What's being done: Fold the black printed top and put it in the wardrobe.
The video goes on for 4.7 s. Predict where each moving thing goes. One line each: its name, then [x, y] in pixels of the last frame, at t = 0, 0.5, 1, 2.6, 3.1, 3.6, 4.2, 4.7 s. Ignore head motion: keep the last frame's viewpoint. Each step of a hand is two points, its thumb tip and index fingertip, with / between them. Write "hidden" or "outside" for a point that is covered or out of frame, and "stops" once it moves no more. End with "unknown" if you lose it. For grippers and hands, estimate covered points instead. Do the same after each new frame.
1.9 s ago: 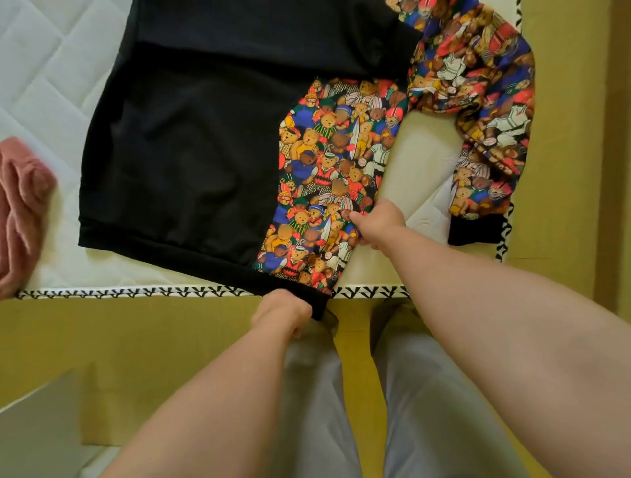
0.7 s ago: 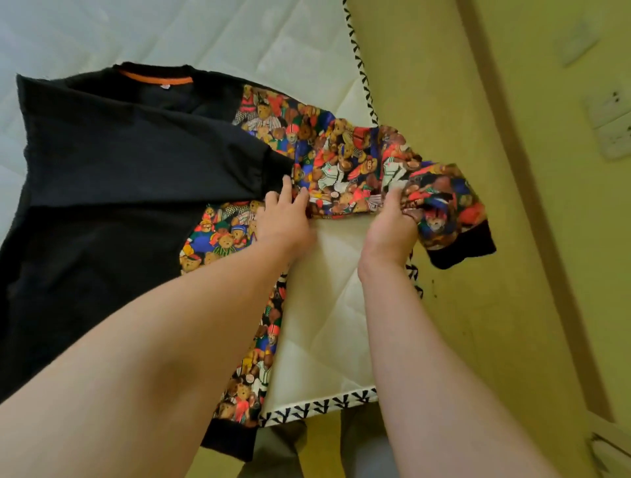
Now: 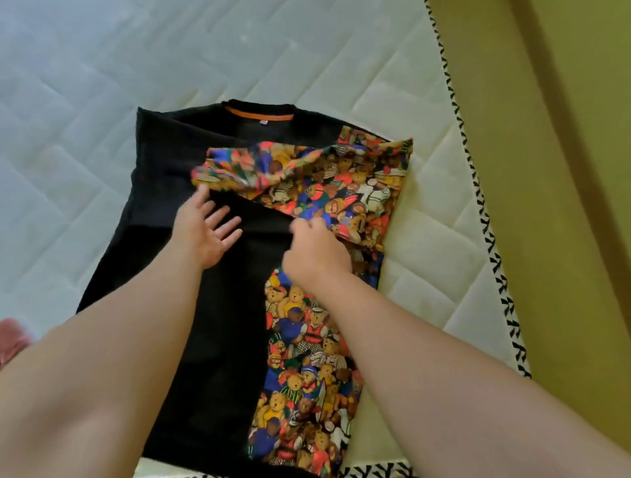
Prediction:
black top with teddy bear print: [258, 261] [254, 253] [250, 249] [255, 248] [253, 248] [249, 253] [242, 250] [254, 256]
left hand: [207, 187]/[218, 204] [208, 176]/[164, 148] [201, 155]/[188, 170] [187, 160]/[162, 147] [167, 178]/[157, 170] [167, 190]/[135, 195] [272, 261]/[276, 263] [362, 235]/[358, 248]
right hand: [292, 247]/[293, 227] [293, 284]/[293, 279] [293, 267]/[290, 270] unknown

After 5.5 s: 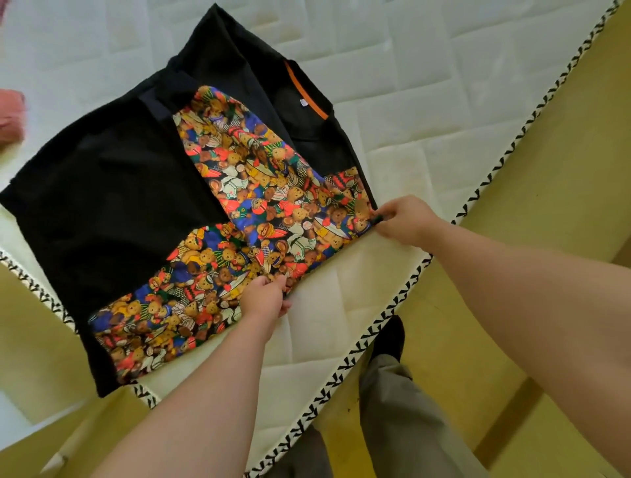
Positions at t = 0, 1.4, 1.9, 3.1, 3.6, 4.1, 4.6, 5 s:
black top with teddy bear print: [197, 212] [222, 207] [233, 199] [294, 160] [294, 91] [246, 152] [243, 173] [251, 170]
left hand: [280, 276]/[278, 288] [233, 121]/[242, 102] [239, 97]/[244, 79] [291, 15]/[288, 14] unknown
right hand: [381, 226]/[370, 222] [359, 231]/[372, 243] [362, 228]/[380, 233] [398, 146]/[424, 142] [332, 151]/[343, 134] [234, 266]/[229, 254] [237, 281]/[228, 259] [191, 237]/[215, 239]

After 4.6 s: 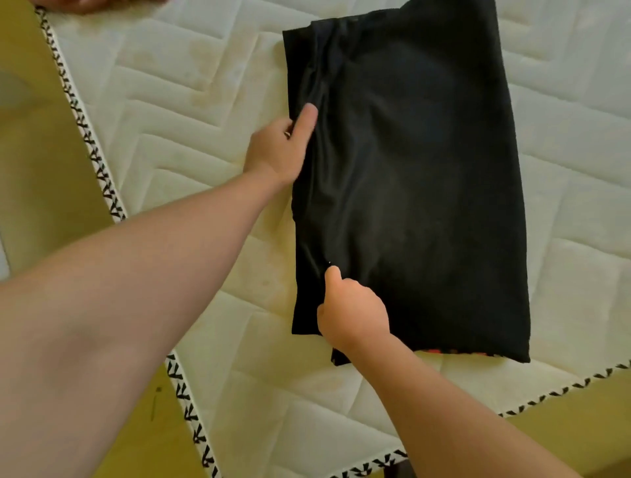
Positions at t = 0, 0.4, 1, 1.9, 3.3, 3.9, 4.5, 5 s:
black top with teddy bear print: [409, 187] [407, 181] [405, 198] [398, 203] [396, 170] [408, 193] [394, 152] [399, 172]
left hand: [313, 108]/[301, 148] [311, 147]/[286, 122] [333, 82]/[312, 76] [297, 13]/[291, 8] [333, 5]/[324, 20] [332, 25]/[328, 8] [410, 207]/[398, 164] [367, 348]/[394, 296]
right hand: [336, 300]/[334, 267] [327, 236]/[349, 250] [448, 134]/[469, 110] [463, 22]/outside outside outside [448, 198]/[463, 166] [510, 303]/[508, 320]

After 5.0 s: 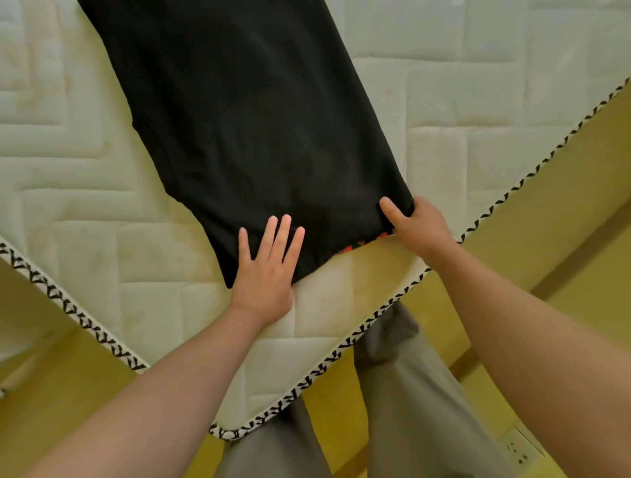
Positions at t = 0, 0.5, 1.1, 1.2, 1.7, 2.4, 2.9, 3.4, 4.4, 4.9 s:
black top with teddy bear print: [251, 113] [258, 116] [252, 127] [239, 138] [202, 380] [229, 277] [225, 280] [228, 264] [224, 266] [229, 263]
left hand: [289, 279]/[293, 228] [276, 279]/[271, 226] [250, 283]/[258, 256] [224, 305]/[239, 280] outside [170, 237]/[166, 225] [147, 250]/[120, 230] [155, 206]/[140, 204] [149, 239]/[103, 221] [212, 355]/[205, 302]
right hand: [383, 198]/[391, 212] [374, 217]/[384, 225] [382, 224]/[410, 170] [391, 238]/[383, 176] outside/[362, 472] [286, 197]/[284, 184] [266, 185]/[264, 173] [282, 171]/[288, 157] [254, 220]/[265, 180] [292, 330]/[262, 289]

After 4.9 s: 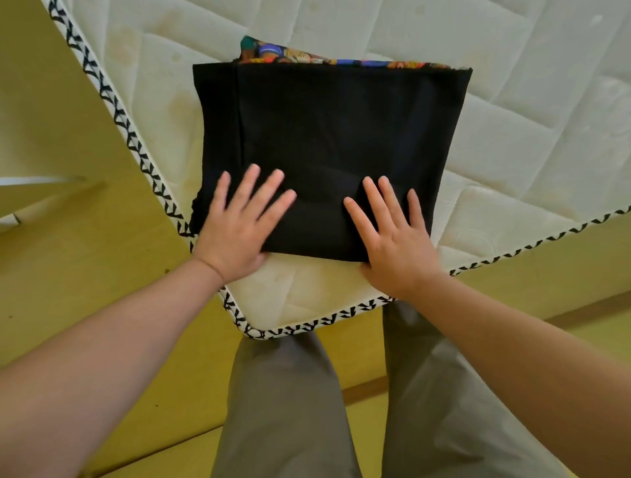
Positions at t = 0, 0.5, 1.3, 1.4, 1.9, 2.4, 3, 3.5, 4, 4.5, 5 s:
black top with teddy bear print: [325, 158] [325, 184] [312, 168] [309, 168] [129, 334] hidden hidden hidden hidden hidden hidden
left hand: [268, 250]/[286, 190] [249, 255]/[286, 236] [227, 137]/[214, 173] [226, 136]/[228, 172] outside unknown
right hand: [361, 255]/[352, 199] [387, 266]/[352, 222] [399, 118]/[418, 152] [398, 116]/[414, 156] [268, 343]/[309, 339] unknown

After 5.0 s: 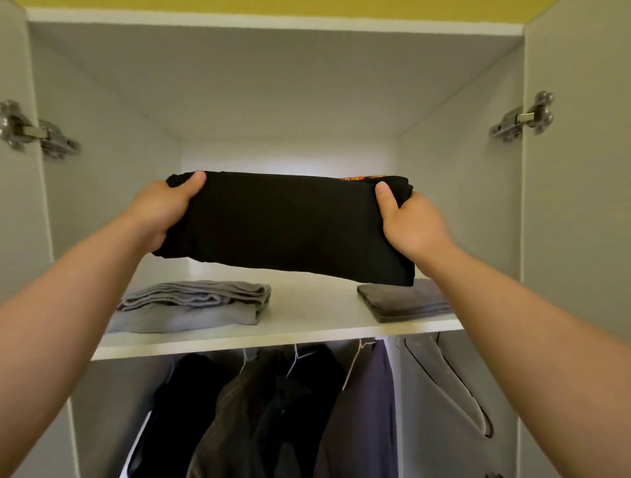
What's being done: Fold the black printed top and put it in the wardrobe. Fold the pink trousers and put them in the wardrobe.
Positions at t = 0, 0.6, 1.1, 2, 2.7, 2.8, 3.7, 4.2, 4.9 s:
black top with teddy bear print: [288, 225] [239, 216] [237, 267] [231, 269] [237, 255] [237, 255] hidden hidden hidden
left hand: [206, 170]/[201, 192] [194, 183]/[179, 195] [206, 237]/[195, 231] [203, 280]/[228, 256] [243, 239]/[238, 238] [258, 235]/[253, 239] unknown
right hand: [383, 182]/[384, 212] [294, 197]/[302, 211] [284, 245]/[297, 243] [244, 280]/[253, 254] [297, 219]/[295, 223] [320, 222]/[318, 221] unknown

